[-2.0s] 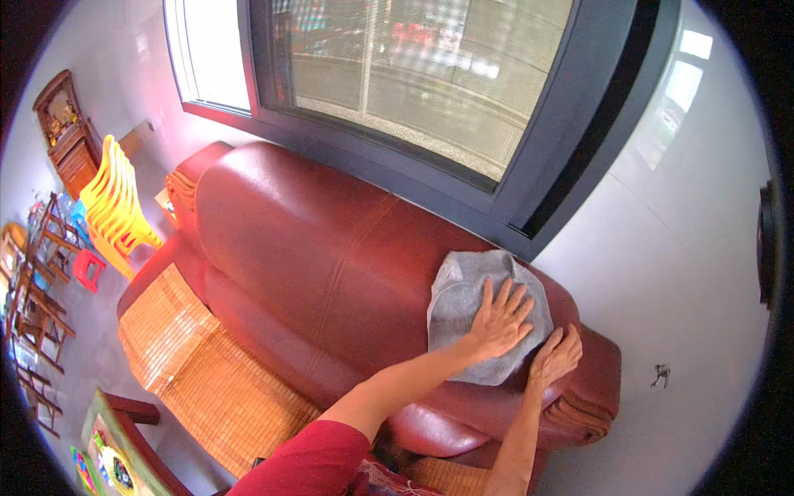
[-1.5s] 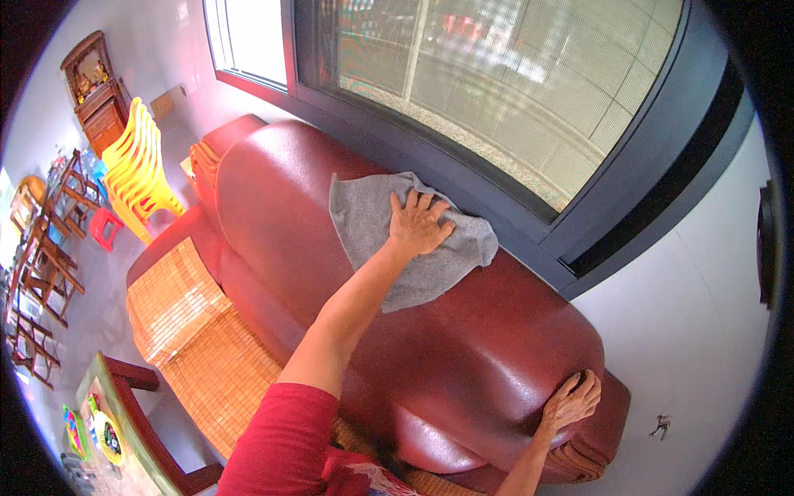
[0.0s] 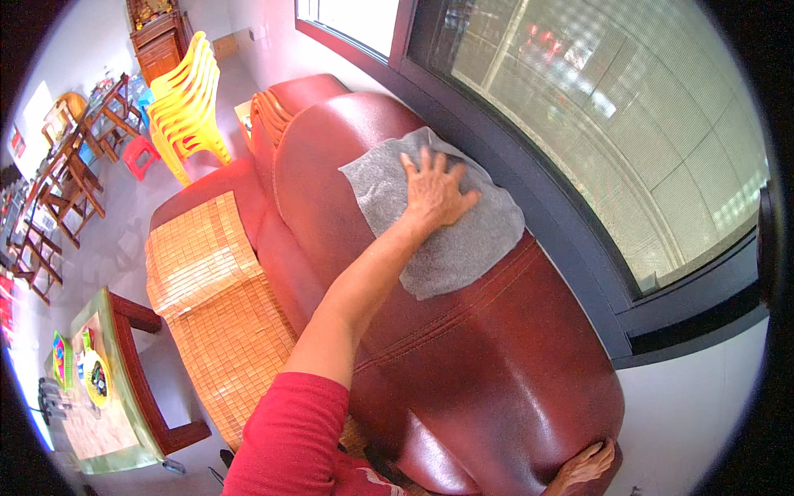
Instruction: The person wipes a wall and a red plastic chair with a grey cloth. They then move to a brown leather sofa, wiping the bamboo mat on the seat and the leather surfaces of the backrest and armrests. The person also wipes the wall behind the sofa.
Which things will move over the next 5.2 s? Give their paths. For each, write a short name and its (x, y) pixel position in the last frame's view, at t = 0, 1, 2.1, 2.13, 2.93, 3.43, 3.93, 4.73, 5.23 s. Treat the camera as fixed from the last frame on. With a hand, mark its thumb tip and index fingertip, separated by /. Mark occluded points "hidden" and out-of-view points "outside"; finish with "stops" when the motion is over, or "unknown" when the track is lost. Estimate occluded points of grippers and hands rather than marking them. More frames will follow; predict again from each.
grey cloth: (437, 216) (456, 357) (408, 309) (414, 322) (332, 225) (320, 256) (406, 371) (410, 221) (384, 175)
left hand: (477, 197)/(460, 166) (480, 362)/(456, 318) (421, 295)/(376, 270) (428, 311)/(384, 284) (322, 202)/(296, 201) (304, 235)/(292, 240) (391, 363)/(374, 364) (441, 228)/(443, 188) (421, 161)/(406, 131)
right hand: (602, 443)/(611, 440) (600, 439)/(610, 434) (602, 440)/(614, 435) (602, 440)/(614, 435) (498, 344)/(506, 326) (496, 346)/(504, 328) (493, 340)/(499, 323) (492, 348)/(499, 331) (481, 349)/(485, 335)

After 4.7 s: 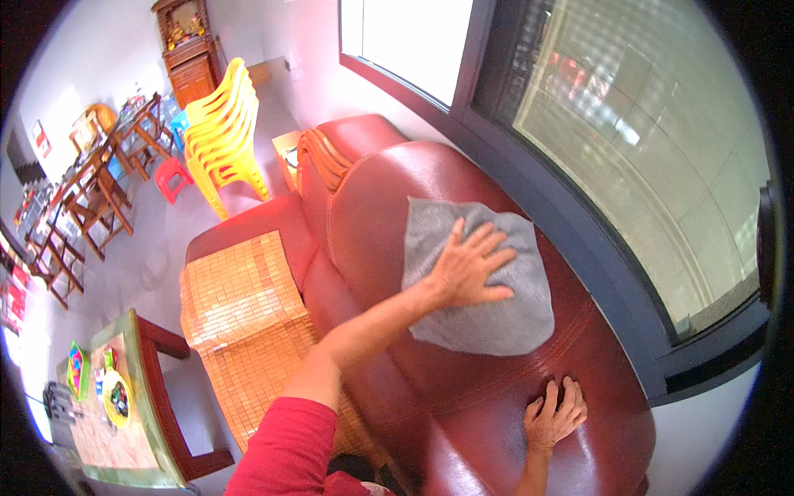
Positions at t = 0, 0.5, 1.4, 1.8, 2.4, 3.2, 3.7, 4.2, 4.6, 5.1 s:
grey cloth: (478, 279) (449, 230) (524, 342) (494, 285) (409, 195) (403, 220) (407, 368) (410, 428) (422, 429) outside
left hand: (509, 287)/(510, 247) (486, 217)/(469, 184) (542, 364)/(561, 328) (524, 275)/(523, 242) (433, 171)/(432, 151) (410, 199)/(402, 169) (414, 363)/(403, 334) (419, 424)/(426, 404) (387, 388)/(387, 370) (412, 412)/(413, 377)
right hand: (548, 397)/(556, 382) (539, 399)/(544, 387) (534, 400)/(549, 387) (539, 397)/(550, 385) (549, 406)/(572, 389) (558, 395)/(577, 377) (489, 476)/(502, 473) (398, 447)/(421, 440) (405, 426)/(421, 419) outside

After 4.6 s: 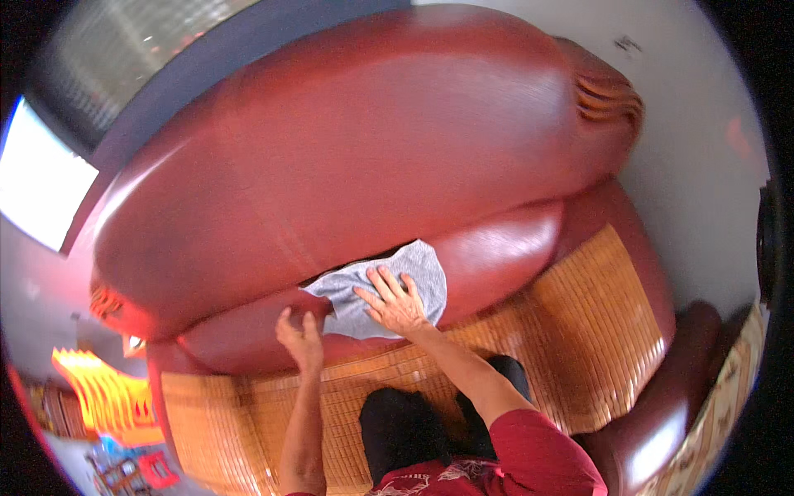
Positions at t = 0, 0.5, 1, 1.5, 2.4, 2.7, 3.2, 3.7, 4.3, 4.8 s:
grey cloth: (380, 290) (534, 238) (509, 260) (384, 362) (604, 241) (604, 216) (652, 257) (668, 337) stops
left hand: (311, 315)/(291, 308) (355, 296)/(303, 282) (356, 294)/(305, 280) (360, 291)/(311, 278) (389, 297)/(362, 272) (490, 266)/(500, 241) (506, 275)/(522, 240) (492, 282)/(502, 247) (484, 276)/(499, 241) (485, 266)/(515, 230)
right hand: (372, 309)/(362, 287) (531, 228)/(540, 215) (497, 254)/(520, 246) (405, 378)/(388, 372) (579, 270)/(590, 250) (586, 221)/(600, 204) (645, 257)/(653, 252) (663, 336)/(672, 339) (659, 333)/(670, 336) (664, 324)/(672, 330)

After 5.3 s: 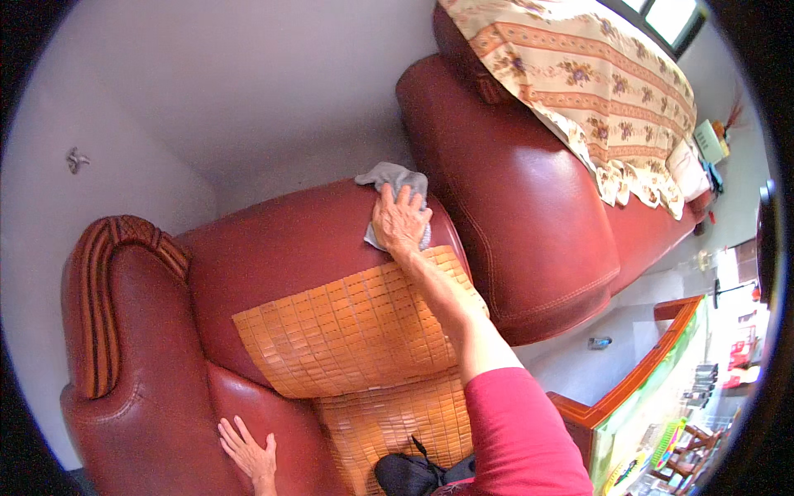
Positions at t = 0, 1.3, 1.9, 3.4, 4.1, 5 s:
grey cloth: (396, 198) (515, 148) (461, 149) (608, 255) (606, 239) (541, 315)
left hand: (268, 436)/(234, 417) (384, 282)/(349, 269) (389, 281)/(350, 273) (360, 283)/(332, 271) (340, 278)/(317, 266) (369, 248)/(337, 238)
right hand: (382, 204)/(391, 188) (516, 173)/(512, 156) (461, 166)/(453, 154) (607, 250)/(607, 254) (603, 258)/(606, 256) (504, 329)/(524, 318)

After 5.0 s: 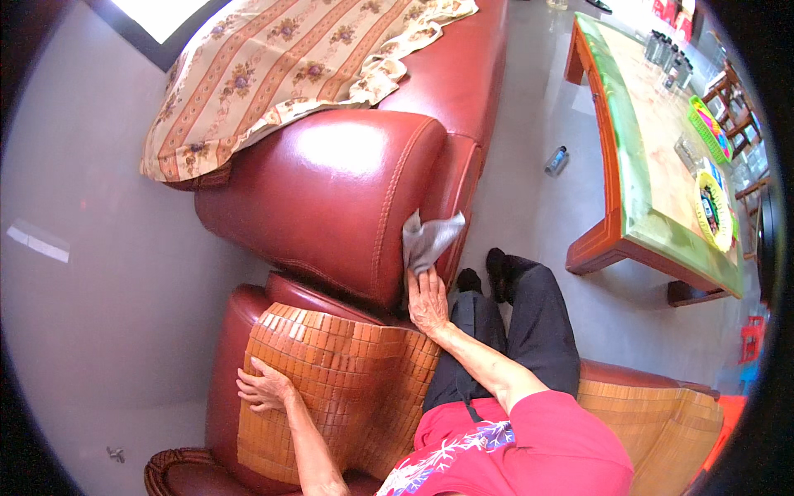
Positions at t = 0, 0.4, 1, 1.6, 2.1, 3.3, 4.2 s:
grey cloth: (428, 246) (456, 184) (451, 265) (383, 305) (427, 262) (347, 293) (435, 213)
left hand: (253, 361)/(239, 373) (253, 367)/(239, 378) (244, 381)/(232, 392) (254, 364)/(240, 376) (256, 366)/(241, 378) (263, 362)/(246, 375) (263, 353)/(242, 362)
right hand: (414, 292)/(414, 267) (440, 190)/(462, 174) (449, 241)/(445, 242) (403, 289)/(403, 279) (423, 279)/(417, 269) (363, 283)/(361, 285) (418, 253)/(414, 235)

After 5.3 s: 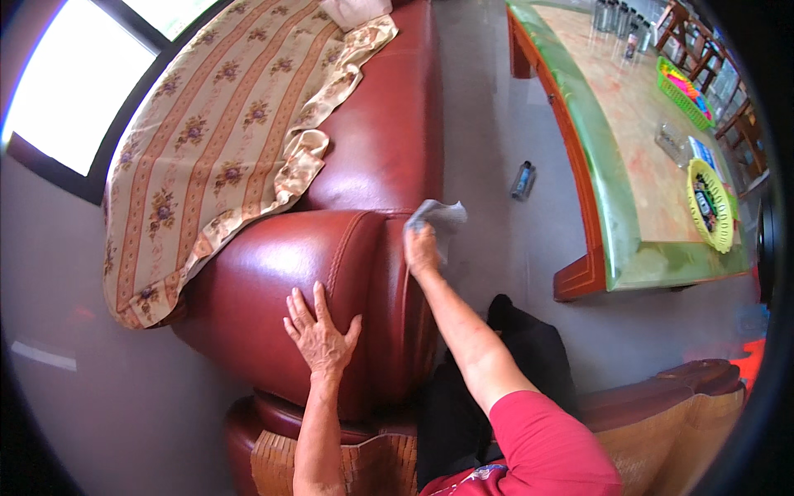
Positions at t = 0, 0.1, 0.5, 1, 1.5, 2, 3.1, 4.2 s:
grey cloth: (434, 221) (429, 246) (417, 356) (408, 232) (422, 337) (381, 297) (335, 200) (447, 241)
left hand: (357, 319)/(316, 285) (351, 321)/(310, 288) (351, 331)/(303, 286) (338, 345)/(289, 299) (348, 336)/(302, 290) (344, 328)/(298, 291) (300, 251)/(278, 232) (299, 264)/(278, 241)
right hand: (410, 227)/(418, 226) (413, 248)/(419, 251) (399, 358)/(406, 354) (394, 252)/(400, 244) (421, 327)/(413, 341) (379, 345)/(381, 329) (351, 215)/(345, 215) (443, 233)/(433, 245)

